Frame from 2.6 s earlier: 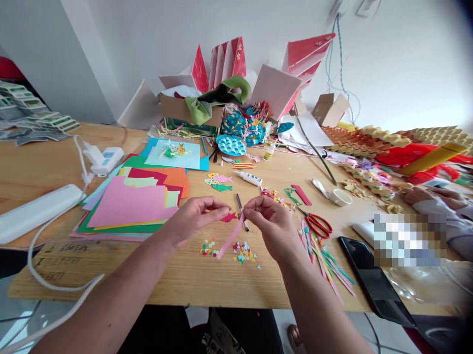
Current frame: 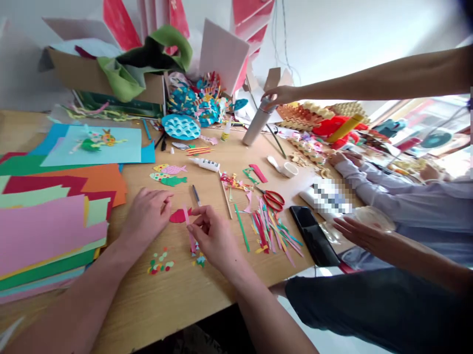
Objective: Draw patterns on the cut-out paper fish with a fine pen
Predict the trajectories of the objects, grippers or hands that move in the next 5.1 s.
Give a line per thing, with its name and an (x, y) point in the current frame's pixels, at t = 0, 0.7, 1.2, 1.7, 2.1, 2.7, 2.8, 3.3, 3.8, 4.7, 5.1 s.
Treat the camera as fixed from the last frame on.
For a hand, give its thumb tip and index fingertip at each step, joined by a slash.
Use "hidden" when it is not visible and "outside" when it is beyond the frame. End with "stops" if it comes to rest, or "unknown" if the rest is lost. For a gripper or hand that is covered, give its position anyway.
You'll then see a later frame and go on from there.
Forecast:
pink paper strip: (189, 231) (255, 247) stops
right hand: (190, 226)/(188, 217) (273, 242)/(267, 244) (282, 235)/(277, 240) (287, 237)/(281, 244) (290, 247)/(280, 243) (296, 247)/(281, 234) (297, 248)/(283, 236) (284, 242)/(275, 232) (282, 241)/(271, 230) (231, 301)/(247, 251) (294, 254)/(286, 245)

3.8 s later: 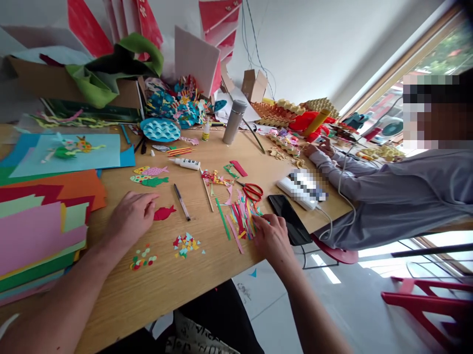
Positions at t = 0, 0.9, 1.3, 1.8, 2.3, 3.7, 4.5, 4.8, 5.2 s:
right hand: (260, 227)/(251, 218) (214, 284)/(226, 237) (267, 236)/(261, 229) (259, 223)/(262, 229) (261, 227)/(262, 231) (281, 240)/(263, 231) (283, 248)/(268, 239) (271, 231)/(268, 233) (264, 221)/(266, 228)

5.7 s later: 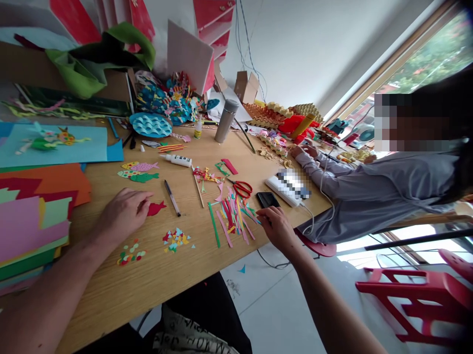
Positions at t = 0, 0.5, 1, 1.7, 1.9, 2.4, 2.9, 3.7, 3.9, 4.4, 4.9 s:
short green paper strip: hidden hidden (194, 209) (169, 211) (168, 212) (166, 209) (165, 207) (153, 204) (150, 203) (155, 208) (153, 208)
left hand: (149, 200)/(154, 194) (148, 199)/(154, 195) (185, 213)/(188, 209) (174, 208)/(173, 215) (171, 206)/(172, 212) (167, 199)/(163, 207) (170, 203)/(168, 209) (151, 196)/(147, 202) (148, 197)/(147, 199) (149, 198)/(150, 202) (148, 202)/(151, 205)
right hand: (259, 215)/(255, 216) (252, 213)/(251, 218) (195, 211)/(200, 217) (178, 227)/(177, 226) (174, 233)/(172, 234) (210, 219)/(212, 223) (166, 215)/(170, 218) (152, 208)/(160, 216) (150, 210)/(159, 218) (156, 208)/(158, 202) (159, 213)/(157, 212)

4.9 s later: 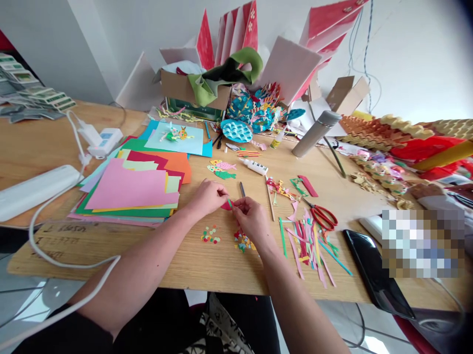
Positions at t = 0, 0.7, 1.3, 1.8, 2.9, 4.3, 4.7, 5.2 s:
short green paper strip: (230, 203) (226, 203) (227, 203) (226, 204) (226, 202) (320, 251) (323, 251) (329, 256)
right hand: (235, 209)/(233, 208) (233, 210)/(224, 209) (231, 210)/(222, 210) (230, 210)/(222, 214) (229, 210)/(221, 210) (319, 266)/(322, 254) (322, 267)/(328, 256) (329, 270)/(322, 266)

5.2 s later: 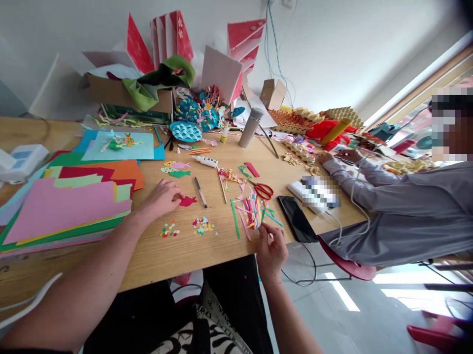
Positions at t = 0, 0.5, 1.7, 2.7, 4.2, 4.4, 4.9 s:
blue paper strip: (273, 218) (272, 216) (272, 219) (283, 220) (188, 214) (188, 214) (192, 207)
left hand: (180, 198)/(183, 199) (179, 197)/(183, 199) (180, 194)/(185, 193) (192, 198)/(195, 196) (187, 197)/(192, 189) (187, 197)/(192, 191) (184, 191)/(189, 186)
right hand: (263, 227)/(260, 226) (280, 221)/(276, 219) (287, 228)/(282, 233) (286, 233)/(286, 233) (191, 225)/(189, 226) (192, 224)/(189, 225) (197, 215)/(198, 215)

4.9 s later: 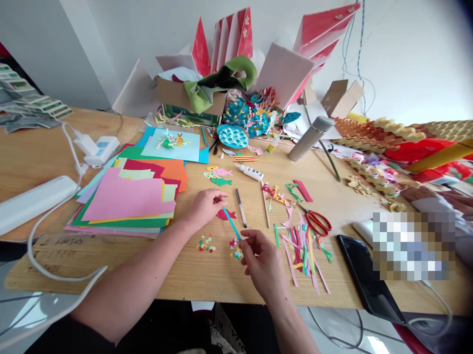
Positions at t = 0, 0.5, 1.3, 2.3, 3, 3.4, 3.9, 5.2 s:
blue paper strip: (232, 224) (240, 221) (259, 205) hidden hidden hidden hidden hidden
white glue bottle: (251, 172) (251, 172) (254, 172) (260, 193) (252, 192) (255, 194) (249, 198) (247, 198)
left hand: (225, 203)/(231, 198) (226, 189)/(224, 188) (229, 221)/(231, 218) (234, 236)/(230, 220) (236, 230)/(233, 214) (235, 229)/(233, 215) stops
right hand: (239, 238)/(238, 236) (249, 232)/(249, 230) (259, 182)/(258, 179) (267, 190)/(264, 190) (255, 193)/(258, 185) (258, 187)/(257, 191) (247, 190)/(249, 197) (242, 195)/(247, 199)

